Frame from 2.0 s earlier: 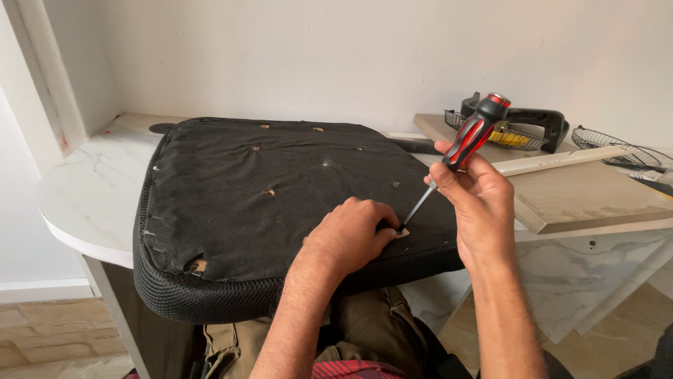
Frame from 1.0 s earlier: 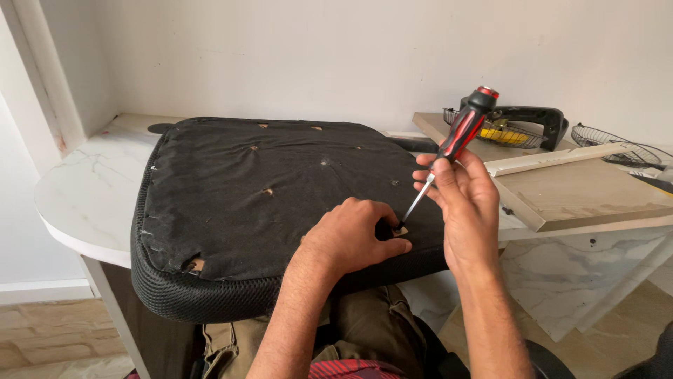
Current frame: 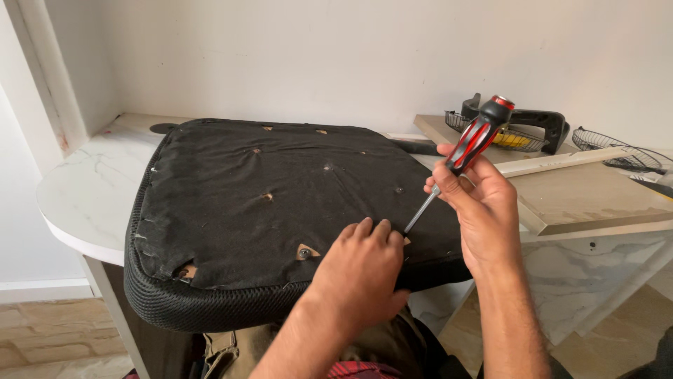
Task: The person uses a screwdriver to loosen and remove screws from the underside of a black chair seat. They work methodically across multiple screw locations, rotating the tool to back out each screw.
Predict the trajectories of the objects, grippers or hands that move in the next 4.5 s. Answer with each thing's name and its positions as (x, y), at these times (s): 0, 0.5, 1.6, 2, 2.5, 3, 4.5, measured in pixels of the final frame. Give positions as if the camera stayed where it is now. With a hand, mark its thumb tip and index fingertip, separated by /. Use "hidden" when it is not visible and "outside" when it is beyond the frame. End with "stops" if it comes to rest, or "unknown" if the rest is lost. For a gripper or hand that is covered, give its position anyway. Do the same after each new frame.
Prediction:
red and black screwdriver: (466, 154) (463, 151) (451, 152) (441, 150) (435, 150) (445, 150) (447, 150)
left hand: (397, 289)/(387, 247) (404, 240)/(397, 229) stops
right hand: (441, 169)/(443, 148) (437, 166)/(439, 147) (431, 169)/(433, 149) (434, 167)/(428, 148) (438, 169)/(426, 153) (427, 172)/(427, 149) (442, 172)/(440, 152)

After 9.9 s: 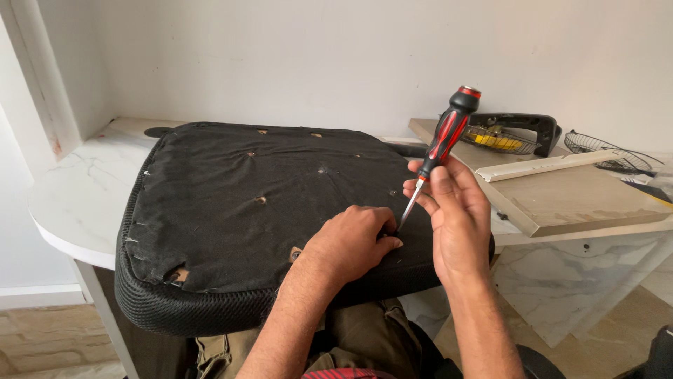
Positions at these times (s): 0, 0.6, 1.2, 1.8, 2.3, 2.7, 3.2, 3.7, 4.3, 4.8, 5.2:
red and black screwdriver: (439, 151) (450, 153) (462, 162) (459, 159) (449, 156) stops
Lucky Strike cigarette pack: hidden hidden hidden hidden hidden hidden hidden hidden (212, 367) (267, 377) (151, 319)
left hand: (398, 245)/(388, 234) (399, 244)/(389, 233) (333, 362)/(329, 350) (241, 319)/(201, 313) (226, 338)/(200, 337) (218, 349)/(208, 349) (227, 349)/(216, 350) (228, 348)/(208, 353) (231, 345)/(201, 357) (231, 363)/(201, 355) (151, 323)/(134, 299)
right hand: (436, 175)/(430, 155) (434, 173)/(432, 155) (440, 177)/(450, 145) (430, 178)/(434, 154) (430, 174)/(430, 155) (426, 174)/(431, 150) (433, 174)/(424, 148) (431, 173)/(421, 152) (422, 173)/(422, 156) (423, 171)/(422, 159) (422, 173)/(421, 162)

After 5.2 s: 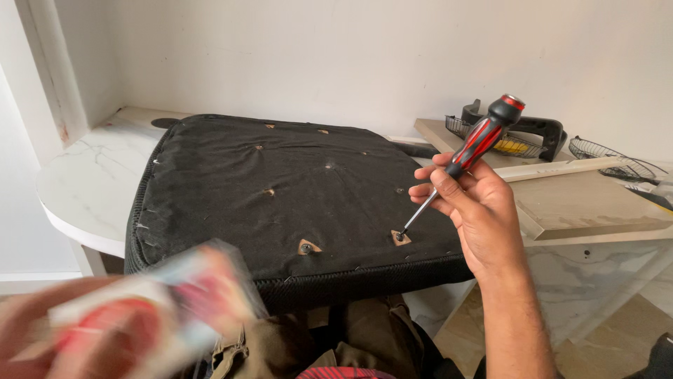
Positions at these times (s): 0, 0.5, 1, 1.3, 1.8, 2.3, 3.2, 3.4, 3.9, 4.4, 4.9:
red and black screwdriver: (465, 156) (465, 155) (470, 161) (471, 162) (457, 159) (456, 165) (472, 182) (459, 177) (459, 171) (453, 160) (455, 161)
Lucky Strike cigarette pack: (160, 311) (174, 204) (174, 204) (174, 204) (174, 204) (174, 204) (174, 204) (174, 204) hidden hidden hidden
black screw: (401, 235) (403, 237) (401, 232) (402, 233) (395, 230) (388, 225) (387, 231) (384, 228) (386, 229) (394, 231) (403, 237)
left hand: (162, 314)/(145, 290) (249, 219)/(180, 196) (403, 241)/(390, 240) (399, 242)/(395, 233) (392, 235)/(389, 230) (386, 229)/(385, 224) (385, 234)/(383, 227) (385, 234)/(384, 225) (386, 234)/(385, 227) (392, 239)/(390, 233) (396, 243)/(397, 235)
right hand: (438, 174)/(437, 163) (438, 173)/(435, 157) (445, 177)/(447, 150) (443, 176)/(450, 162) (439, 183)/(439, 154) (432, 182)/(435, 161) (438, 186)/(445, 178) (444, 186)/(443, 165) (437, 183)/(445, 163) (430, 176)/(436, 160) (443, 177)/(439, 157)

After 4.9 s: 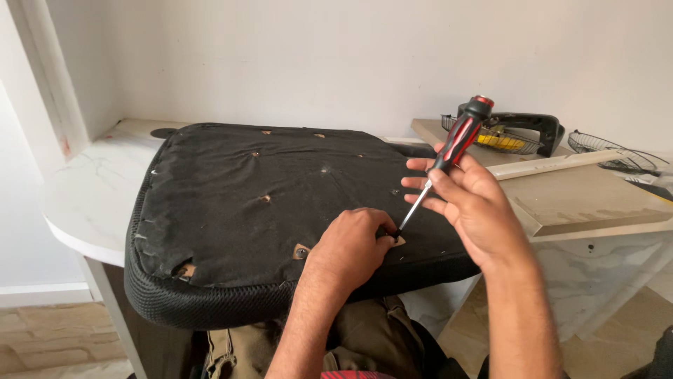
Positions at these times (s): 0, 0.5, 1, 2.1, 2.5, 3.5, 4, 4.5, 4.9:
red and black screwdriver: (447, 156) (448, 151) (453, 154) (464, 165) (464, 167) (458, 159) (466, 166) (458, 161) (462, 161)
right hand: (435, 172)/(431, 152) (435, 177)/(428, 149) (431, 171)/(436, 149) (440, 178)/(446, 163) (439, 175)/(439, 158) (441, 179)/(449, 157) (443, 182)/(445, 159) stops

